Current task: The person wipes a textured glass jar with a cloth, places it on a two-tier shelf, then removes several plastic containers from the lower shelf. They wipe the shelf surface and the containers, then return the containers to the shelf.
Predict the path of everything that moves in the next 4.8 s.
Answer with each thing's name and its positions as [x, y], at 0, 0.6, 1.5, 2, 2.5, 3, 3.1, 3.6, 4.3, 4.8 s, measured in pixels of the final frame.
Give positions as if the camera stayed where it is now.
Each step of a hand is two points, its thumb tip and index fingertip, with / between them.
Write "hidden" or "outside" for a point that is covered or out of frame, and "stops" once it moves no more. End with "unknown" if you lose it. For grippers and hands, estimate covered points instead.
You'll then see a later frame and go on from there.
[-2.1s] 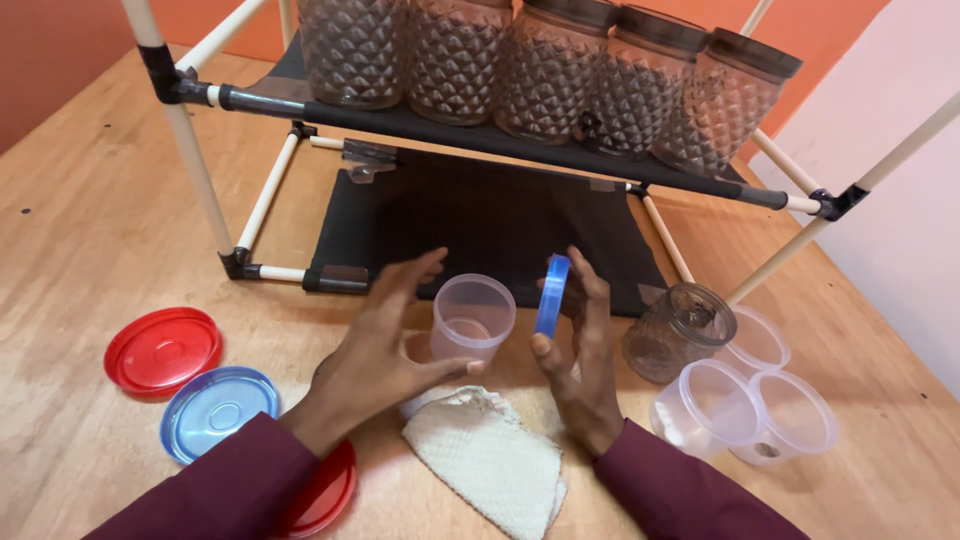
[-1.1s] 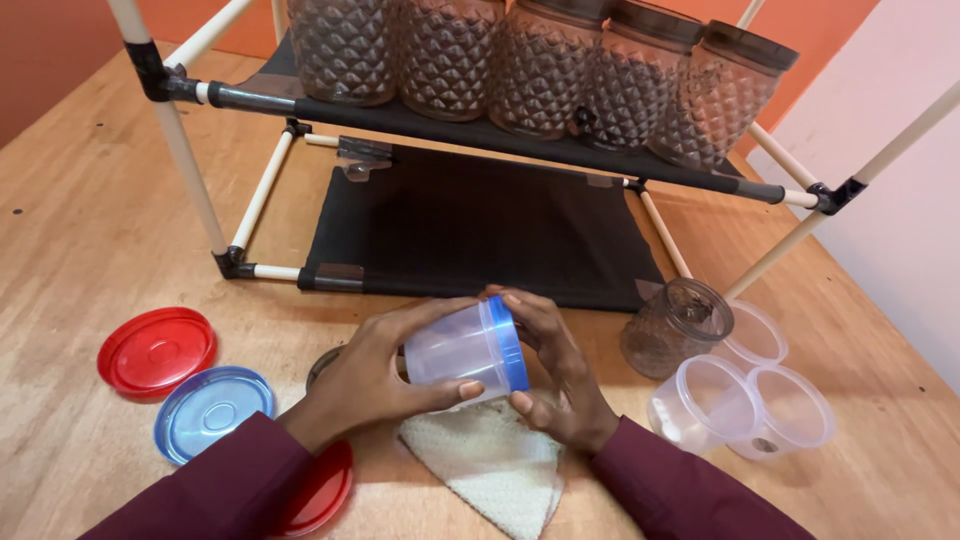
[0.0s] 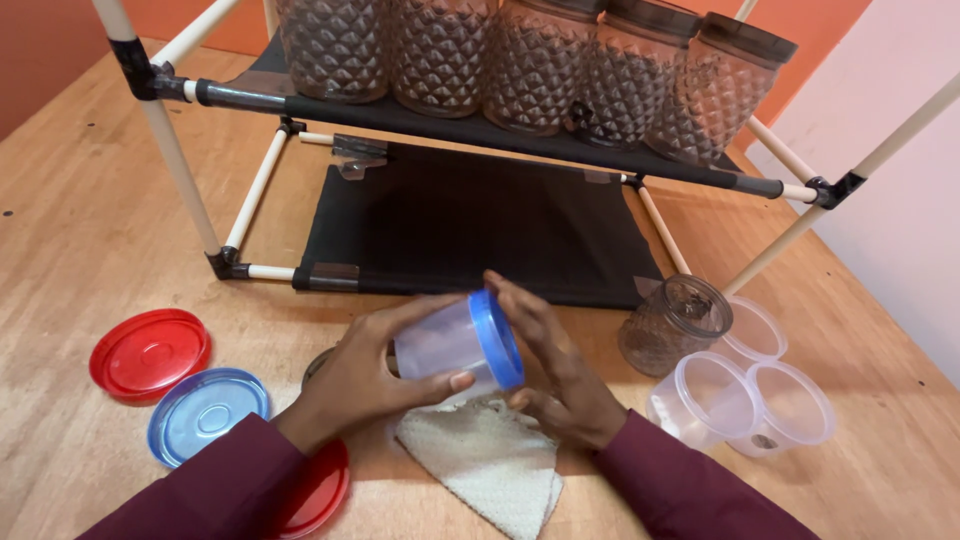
small clear plastic container: [446, 353] [454, 380] [463, 385] [463, 400] [450, 365] [424, 319] [411, 312] [461, 343] [430, 330] [440, 354]
small blue lid: [497, 341] [510, 375] [518, 383] [515, 393] [497, 345] [439, 270] [423, 260] [461, 290] [433, 278] [466, 335]
white knitted cloth: [483, 459] [483, 459] [483, 459] [483, 459] [483, 459] [491, 437] [506, 404] [539, 334] [481, 340] [522, 344]
left hand: [466, 391]/[469, 305] [471, 418]/[483, 334] [479, 438]/[488, 331] [484, 459]/[489, 332] [485, 425]/[474, 298] [443, 336]/[426, 265] [432, 325]/[419, 260] [452, 332]/[431, 246] [404, 308]/[427, 266] [489, 399]/[476, 286]
right hand: [509, 412]/[497, 294] [511, 460]/[499, 354] [516, 447]/[509, 339] [506, 448]/[497, 343] [557, 373]/[521, 302] [502, 401]/[490, 373] [511, 366]/[504, 334] [523, 355]/[523, 319] [492, 377]/[470, 344] [506, 384]/[492, 324]

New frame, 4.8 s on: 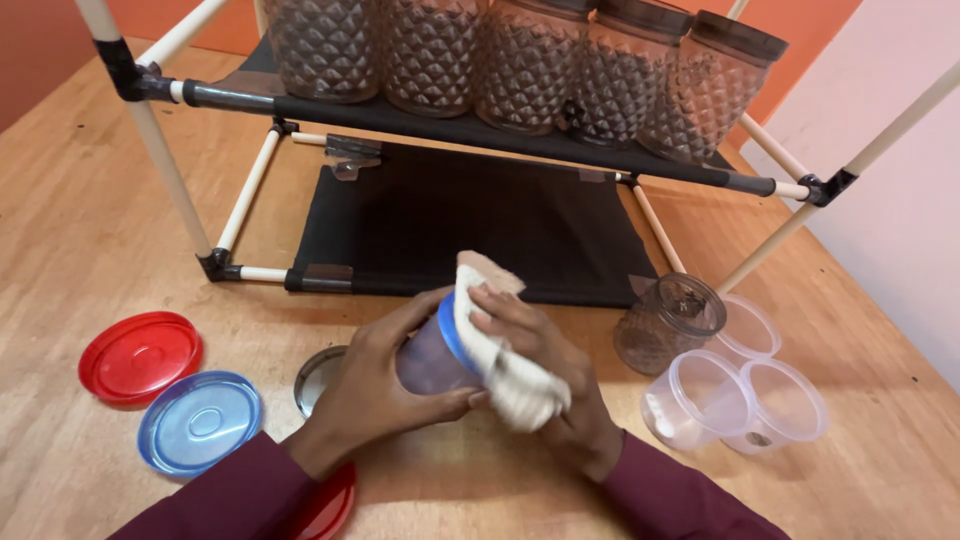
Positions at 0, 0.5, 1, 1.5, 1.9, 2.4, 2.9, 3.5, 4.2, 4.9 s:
small clear plastic container: [429, 355] [432, 355] [451, 343] [402, 328] [438, 334] [400, 299] [423, 337] [438, 358] [411, 343] [438, 363]
small blue lid: [454, 336] [468, 343] [454, 289] [402, 275] [436, 278] [396, 266] [415, 278] [463, 321] [446, 313] [445, 303]
white knitted cloth: [504, 345] [507, 337] [535, 331] [429, 397] [503, 343] [416, 404] [494, 353] [541, 320] [515, 374] [554, 336]
left hand: [479, 400]/[464, 287] [477, 403]/[460, 280] [431, 341]/[422, 255] [361, 309]/[389, 263] [374, 302]/[409, 257] [383, 303]/[383, 256] [400, 319]/[385, 253] [470, 377]/[447, 271] [473, 386]/[446, 263] [405, 328]/[412, 255]
right hand: [495, 384]/[480, 324] [516, 379]/[493, 314] [534, 371]/[522, 314] [430, 436]/[409, 409] [494, 390]/[487, 331] [428, 443]/[396, 419] [473, 401]/[463, 333] [516, 361]/[491, 274] [490, 398]/[480, 330] [525, 356]/[520, 310]

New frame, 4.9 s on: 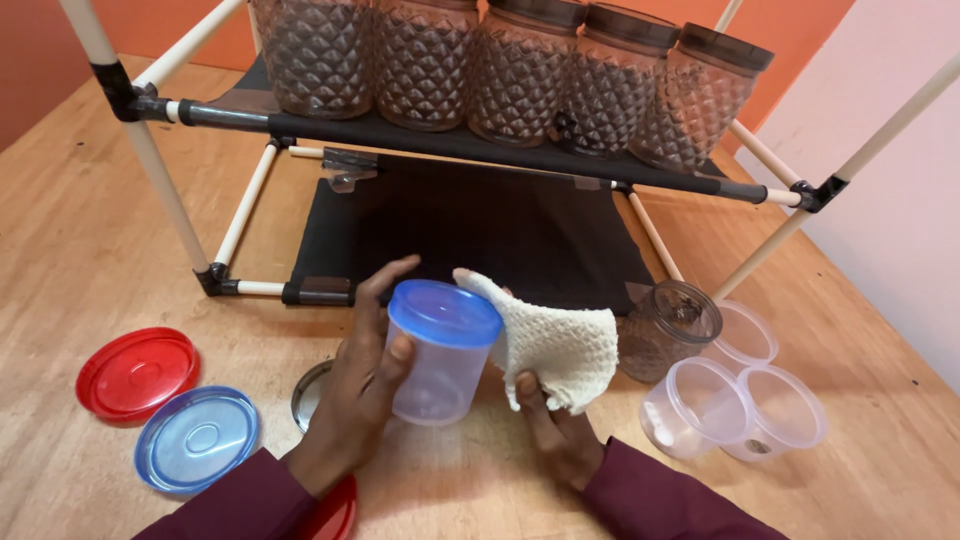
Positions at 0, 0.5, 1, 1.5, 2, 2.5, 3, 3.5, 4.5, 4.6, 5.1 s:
small clear plastic container: [437, 372] [420, 348] [417, 353] [421, 351] [440, 364] [413, 340] [418, 348] [440, 378] [439, 371] [439, 382] [441, 380]
small blue lid: [444, 312] [423, 289] [418, 298] [420, 294] [433, 305] [420, 287] [457, 322] [485, 379] [483, 366] [478, 384] [495, 378]
white knitted cloth: [552, 345] [483, 379] [464, 395] [470, 385] [518, 375] [457, 380] [529, 348] [526, 333] [554, 339] [525, 379] [569, 310]
left hand: [403, 338]/[411, 265] [370, 322]/[394, 269] [398, 330]/[403, 274] [402, 329]/[401, 263] [407, 343]/[418, 272] [395, 316]/[397, 258] [474, 392]/[439, 275] [478, 426]/[469, 314] [478, 414]/[477, 316] [478, 423]/[479, 321] [485, 444]/[486, 326]
right hand: [524, 364]/[519, 319] [460, 410]/[468, 331] [455, 431]/[459, 363] [462, 428]/[465, 361] [495, 374]/[499, 318] [471, 409]/[456, 356] [509, 364]/[499, 309] [501, 356]/[488, 302] [523, 358]/[505, 306] [496, 391]/[498, 315] [558, 332]/[513, 290]

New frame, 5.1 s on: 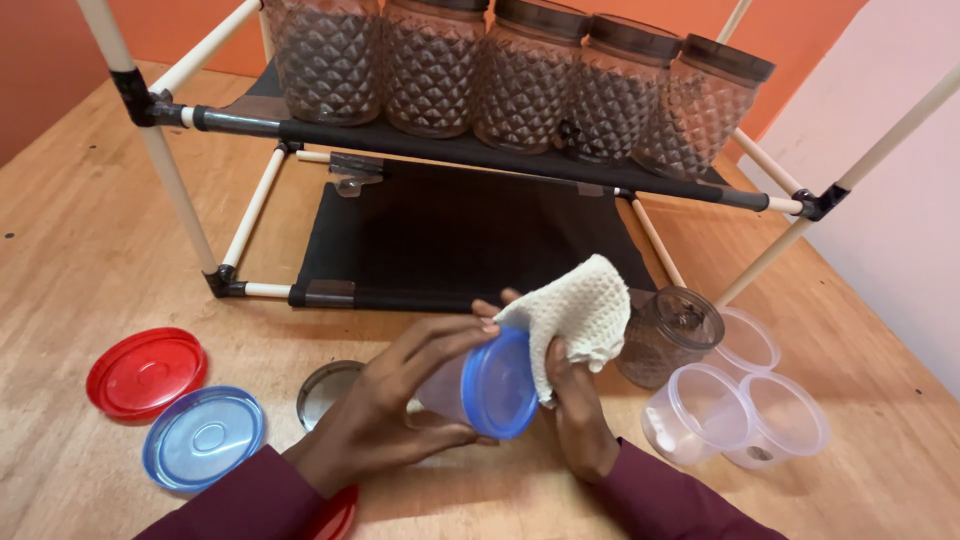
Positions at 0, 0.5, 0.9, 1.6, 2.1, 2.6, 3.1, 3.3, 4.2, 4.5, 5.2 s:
small clear plastic container: [447, 384] [456, 389] [435, 349] [444, 358] [467, 381] [470, 383] [445, 465] [451, 418] [443, 388] stops
small blue lid: [501, 382] [461, 333] [439, 299] [424, 299] [463, 322] [483, 329] [495, 391] [500, 416] [500, 386] [484, 342] [470, 363]
white knitted cloth: [574, 315] [515, 383] [479, 381] [506, 376] [542, 331] [544, 313] [477, 416] [498, 374] [516, 332] [470, 417] [472, 452]
left hand: [490, 448]/[492, 330] [478, 415]/[447, 297] [454, 365]/[421, 279] [451, 381]/[403, 272] [470, 401]/[427, 281] [470, 390]/[440, 287] [474, 408]/[491, 347] [487, 445]/[483, 336] [488, 447]/[473, 327] [469, 439]/[465, 350] [493, 441]/[448, 324]
right hand: [564, 337]/[518, 295] [515, 393]/[535, 317] [484, 414]/[486, 337] [488, 407]/[486, 340] [531, 367]/[519, 320] [540, 359]/[511, 328] [521, 430]/[464, 369] [528, 386]/[471, 343] [532, 362]/[502, 311] [472, 456]/[442, 410] [540, 377]/[482, 357]

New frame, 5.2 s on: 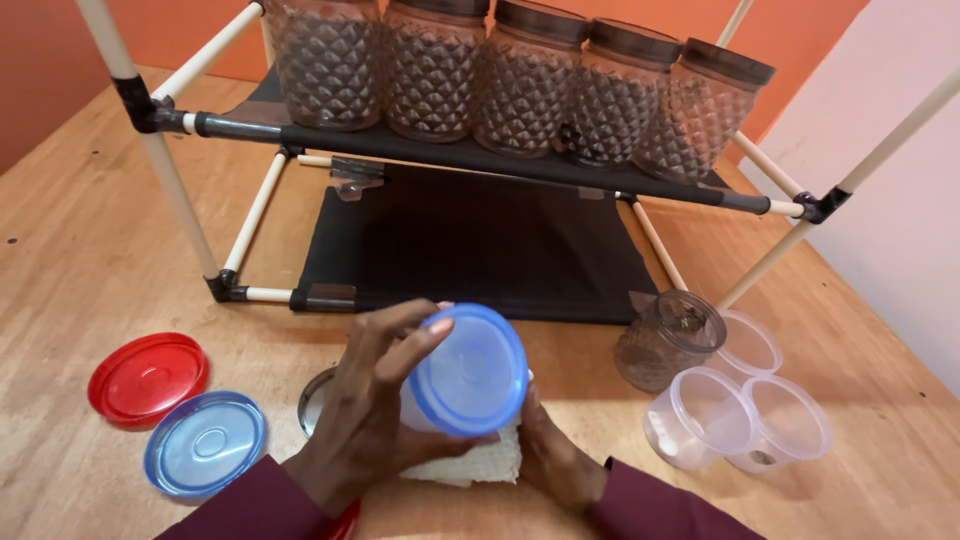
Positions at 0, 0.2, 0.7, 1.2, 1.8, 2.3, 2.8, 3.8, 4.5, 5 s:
small clear plastic container: [442, 390] [456, 372] [458, 385] [428, 363] [420, 370] [433, 386] [320, 256] [324, 260] [423, 261] [420, 266]
small blue lid: [468, 369] [465, 355] [464, 376] [434, 350] [450, 345] [484, 375] [314, 217] [321, 227] [422, 227] [421, 235]
white knitted cloth: [473, 457] [507, 418] [488, 452] [526, 358] [488, 365] [515, 347] [447, 383] [410, 439] [419, 431] [421, 430]
left hand: [492, 446]/[445, 331] [489, 435]/[441, 324] [489, 441]/[442, 348] [483, 418]/[406, 299] [476, 415]/[453, 294] [481, 433]/[464, 308] [346, 266]/[283, 191] [343, 267]/[284, 199] [432, 269]/[392, 199] [432, 276]/[392, 208]
right hand: [539, 382]/[481, 362] [549, 365]/[485, 353] [523, 375]/[475, 375] [556, 355]/[529, 330] [499, 404]/[478, 343] [533, 364]/[504, 309] [475, 393]/[444, 352] [434, 456]/[401, 424] stops

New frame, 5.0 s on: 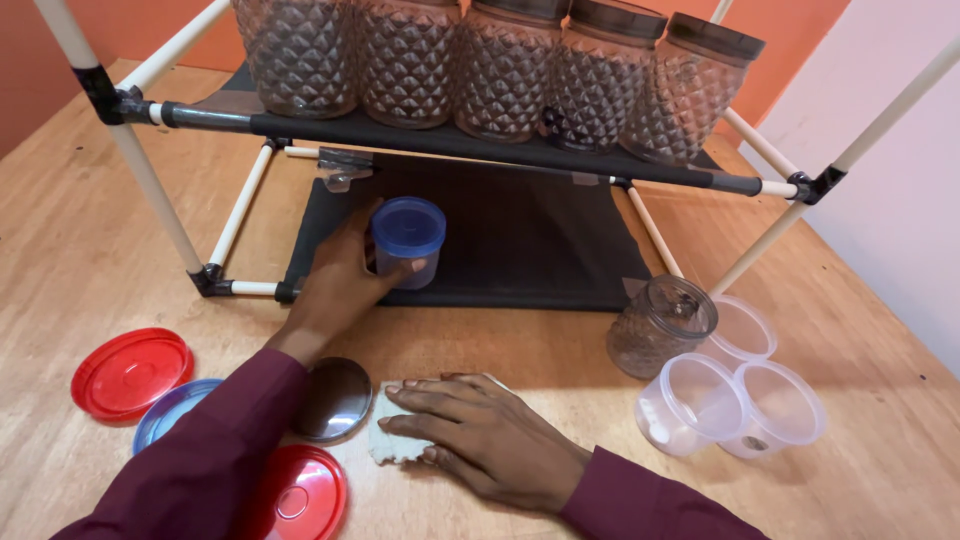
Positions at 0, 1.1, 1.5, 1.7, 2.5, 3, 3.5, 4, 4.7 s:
white knitted cloth: [399, 424] [418, 446] stops
smoky textured glass jar: [662, 326] [643, 330] [594, 284] [505, 299] [444, 330] [444, 330] [441, 331] [446, 369] [440, 374]
smoky dark jar lid: [331, 399] [331, 399] [320, 404] [319, 403] [443, 394] [533, 354] [544, 322] [513, 334] [496, 345]
left hand: [420, 266]/[378, 197] [332, 391]/[344, 333] [322, 387]/[339, 353] [323, 377]/[337, 355] [420, 364]/[427, 339] [450, 360]/[405, 296] [459, 380]/[419, 280] [466, 418]/[460, 303] [471, 426]/[458, 301]
right hand: [422, 455]/[386, 421] [640, 310]/[666, 261] [601, 313]/[593, 258] [523, 342]/[508, 296] [452, 459]/[480, 320] [498, 410]/[551, 289] [526, 371]/[571, 264] [539, 384]/[508, 290] [514, 388]/[488, 300]

